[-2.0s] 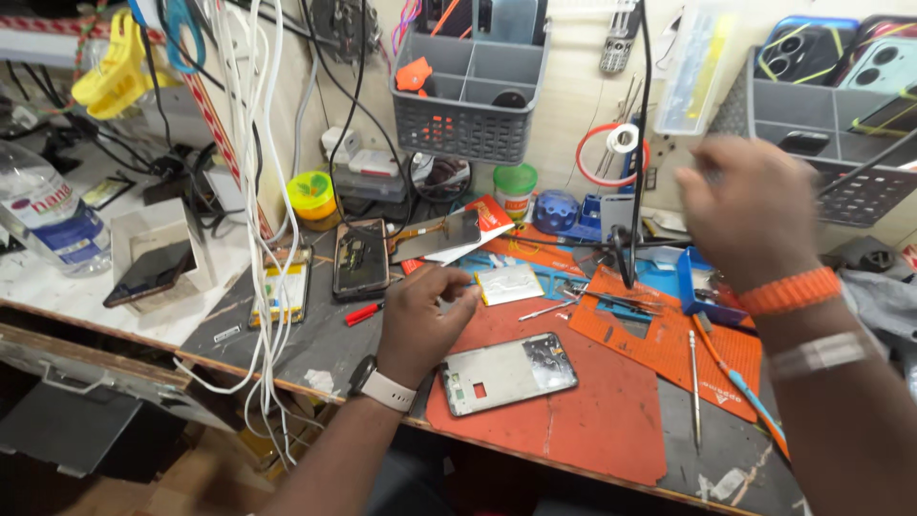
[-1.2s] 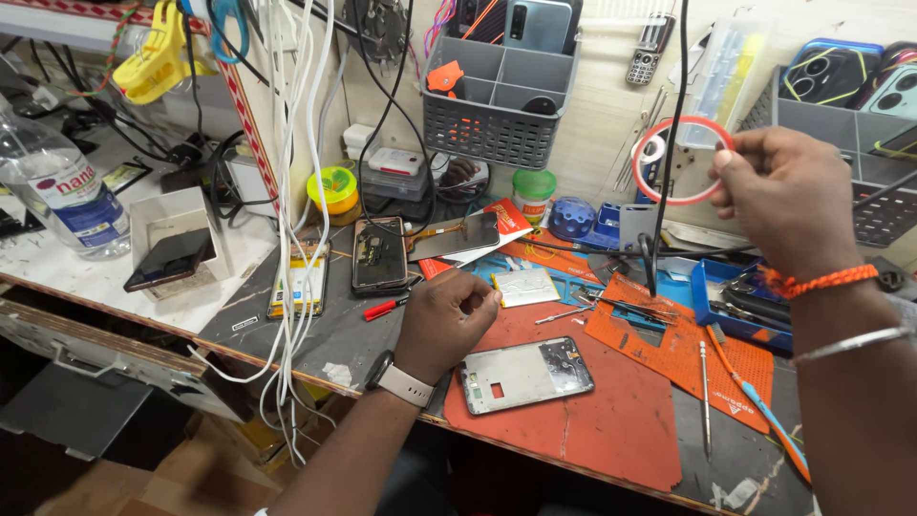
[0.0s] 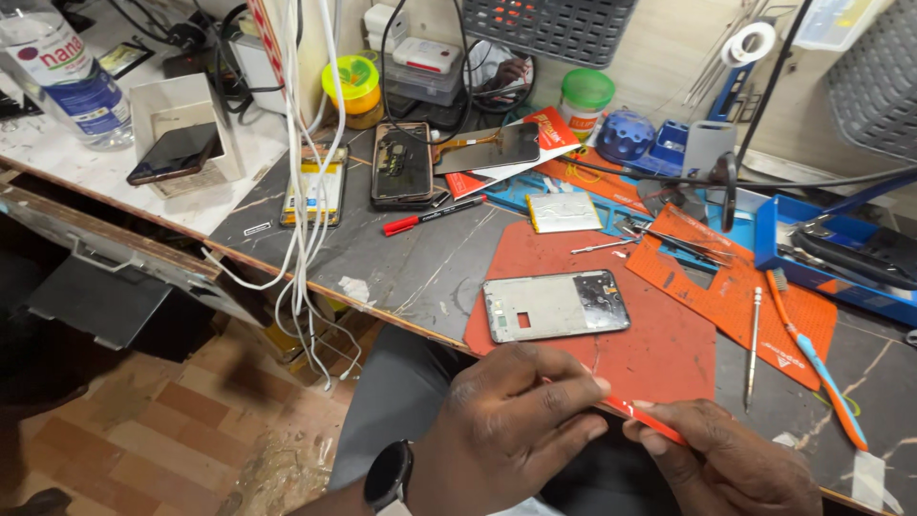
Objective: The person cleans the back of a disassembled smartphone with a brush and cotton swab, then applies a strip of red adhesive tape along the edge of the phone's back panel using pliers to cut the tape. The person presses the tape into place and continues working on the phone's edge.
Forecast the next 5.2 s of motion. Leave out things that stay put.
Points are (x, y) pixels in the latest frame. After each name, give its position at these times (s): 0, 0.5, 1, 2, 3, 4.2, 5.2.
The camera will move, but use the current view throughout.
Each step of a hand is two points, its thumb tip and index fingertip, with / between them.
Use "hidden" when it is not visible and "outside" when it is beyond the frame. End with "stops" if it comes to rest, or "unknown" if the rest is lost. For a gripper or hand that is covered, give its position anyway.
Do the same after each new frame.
red adhesive tape roll: (639, 417) (587, 447) (604, 463) (558, 481) (559, 495) (595, 467) (599, 486)
disassembled smartphone frame: (556, 305) (556, 305) (556, 305) (536, 446) (536, 469) (506, 427) (517, 442)
left hand: (595, 429)/(594, 392) (554, 422)/(549, 414) (518, 354)/(484, 265) (526, 373)/(546, 359) (535, 384)/(539, 373) (482, 335)/(488, 321) (495, 386)/(483, 359)
right hand: (649, 437)/(646, 409) (630, 488)/(617, 445) (638, 455)/(623, 449) (586, 422)/(569, 443) (570, 437)/(552, 458) (595, 502)/(572, 457) (588, 478)/(573, 469)

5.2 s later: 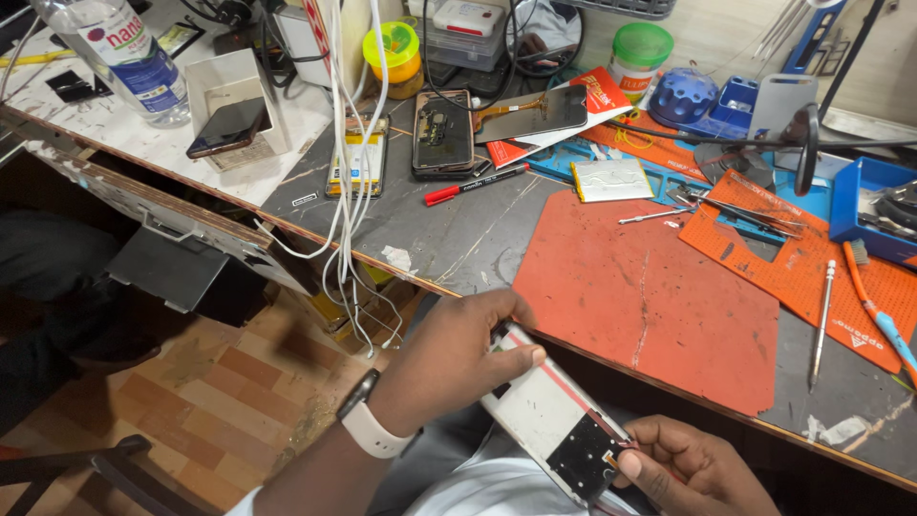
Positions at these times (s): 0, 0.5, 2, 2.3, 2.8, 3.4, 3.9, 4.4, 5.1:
red adhesive tape roll: (642, 466) (649, 489) (662, 450) (649, 459) (670, 397) (694, 326) stops
disassembled smartphone frame: (556, 416) (550, 469) (573, 467) (552, 470) (581, 314) (561, 312) stops
blue-handled cutting pliers: (891, 198) (891, 198) (891, 198) (891, 198) (891, 198) outside outside (911, 312) (600, 472)
left hand: (534, 358)/(522, 330) (560, 437)/(521, 415) (585, 438)/(548, 433) (584, 442)/(532, 445) (602, 272)/(578, 285) (584, 267)/(568, 279) stops
right hand: (630, 456)/(614, 447) (620, 469)/(610, 462) (623, 492)/(601, 457) (632, 487)/(614, 429) (673, 326)/(665, 222) outside outside outside/(818, 311) (650, 410)/(664, 388)

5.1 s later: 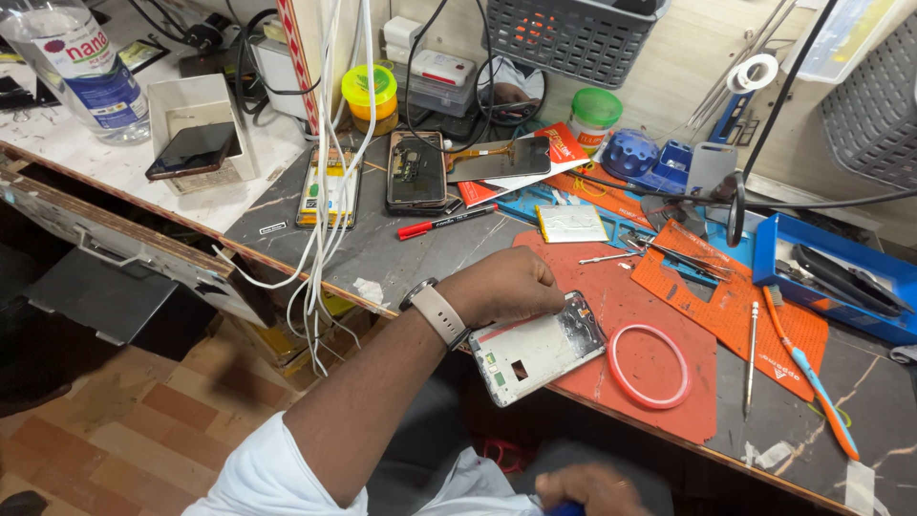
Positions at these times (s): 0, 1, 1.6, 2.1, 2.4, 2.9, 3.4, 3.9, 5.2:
disassembled smartphone frame: (537, 348) (551, 377) (570, 415) (575, 386) (577, 368) (572, 366) (567, 367) (567, 328) hidden
blue-handled cutting pliers: (569, 507) (634, 406) (639, 380) (660, 352) (659, 324) (655, 327) (662, 326) (680, 331) (684, 407)
left hand: (555, 306)/(537, 318) (566, 315)/(564, 300) (587, 351)/(594, 322) (587, 328)/(601, 302) (592, 311)/(601, 293) (586, 313)/(602, 296) (582, 317)/(595, 305) (582, 279)/(569, 254) (616, 315)/(620, 285)
right hand: (613, 444)/(622, 423) (631, 424)/(636, 399) (613, 405)/(639, 368) (635, 375)/(659, 323) (638, 352)/(653, 312) (623, 346)/(656, 324) (626, 332)/(653, 328) (639, 348)/(653, 306) (640, 418)/(672, 403)

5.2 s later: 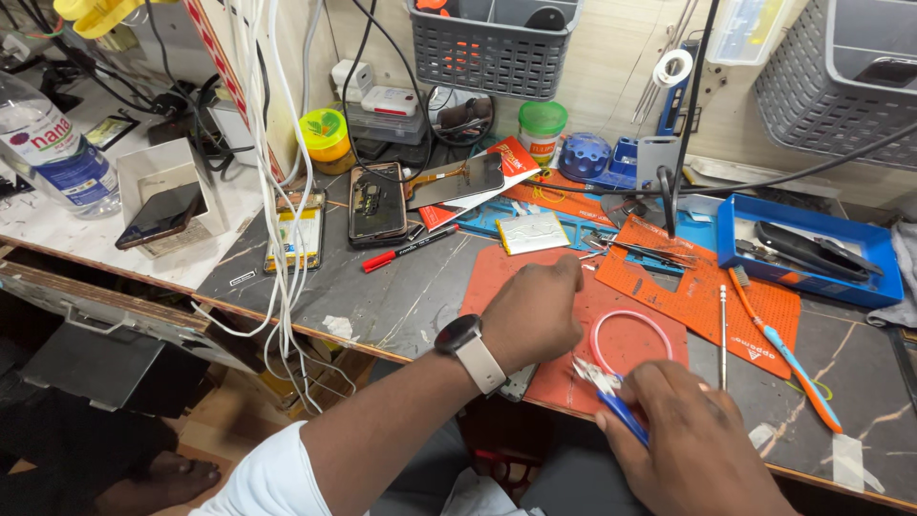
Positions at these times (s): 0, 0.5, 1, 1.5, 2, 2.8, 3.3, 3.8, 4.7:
blue-handled cutting pliers: (616, 400) (648, 359) (694, 350) (657, 349) (638, 343) (620, 335) (619, 329) (630, 325) (644, 321)
left hand: (569, 317)/(569, 286) (544, 330)/(553, 319) (562, 356)/(546, 358) (559, 350)/(544, 348) (556, 353)/(543, 348) (559, 352)/(545, 345) (570, 350)/(553, 341) (569, 339)/(552, 338) (527, 327)/(515, 319)
right hand: (602, 414)/(631, 395) (631, 368)/(658, 355) (674, 366)/(709, 349) (672, 367)/(657, 324) (669, 353)/(629, 311) (645, 329)/(657, 330) (652, 321)/(643, 311) (652, 311)/(661, 310) (637, 343)/(641, 305)

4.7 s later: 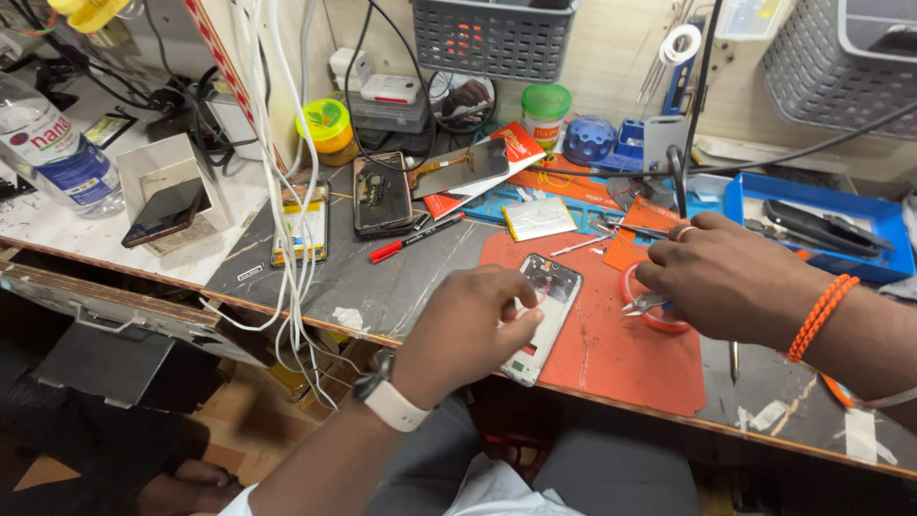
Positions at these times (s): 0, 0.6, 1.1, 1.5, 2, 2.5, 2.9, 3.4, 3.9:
blue-handled cutting pliers: (658, 304) (713, 279) stops
cut strip of red tape: (552, 301) (558, 308) (567, 316) (555, 318) (552, 323) (561, 308) (550, 312) (554, 319) (522, 305)
left hand: (538, 313)/(525, 305) (536, 341)/(545, 332) (536, 353)/(545, 342) (535, 363)/(537, 346) (533, 377)/(531, 347) (543, 366)/(536, 337) (530, 348)/(508, 323) (539, 345)/(526, 317) (506, 333)/(489, 305)
right hand: (650, 326)/(653, 288) (623, 295)/(625, 232) (599, 291)/(589, 304) (594, 286)/(588, 306) (586, 284)/(582, 292) (589, 270)/(587, 285) (572, 275)/(581, 287) (557, 287)/(573, 294) (535, 277)/(551, 275)

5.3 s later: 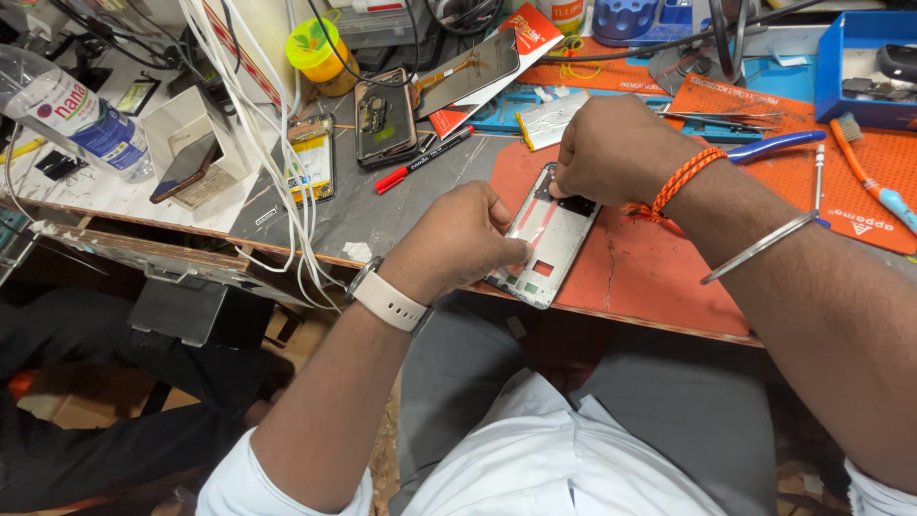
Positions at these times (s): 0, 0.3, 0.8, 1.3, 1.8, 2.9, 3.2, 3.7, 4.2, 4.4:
cut strip of red tape: (543, 224) (544, 226) (542, 223) (544, 225) (546, 224) (544, 232) (545, 231) (546, 238) stops
left hand: (529, 256)/(505, 231) (526, 259)/(511, 255) (524, 260)/(507, 258) (524, 263)/(501, 238) (524, 264)/(501, 242) (517, 284)/(467, 285) (520, 280)/(478, 274) (525, 283)/(478, 270) (520, 286)/(473, 282) (519, 284)/(472, 278)
right hand: (561, 195)/(579, 184) (562, 199)/(579, 185) (556, 193)/(584, 182) (560, 201)/(584, 181) (561, 196)/(606, 168) (569, 192)/(612, 186) (561, 189)/(589, 181) (534, 262)/(571, 208) (546, 235)/(589, 179) (584, 158)/(614, 133)

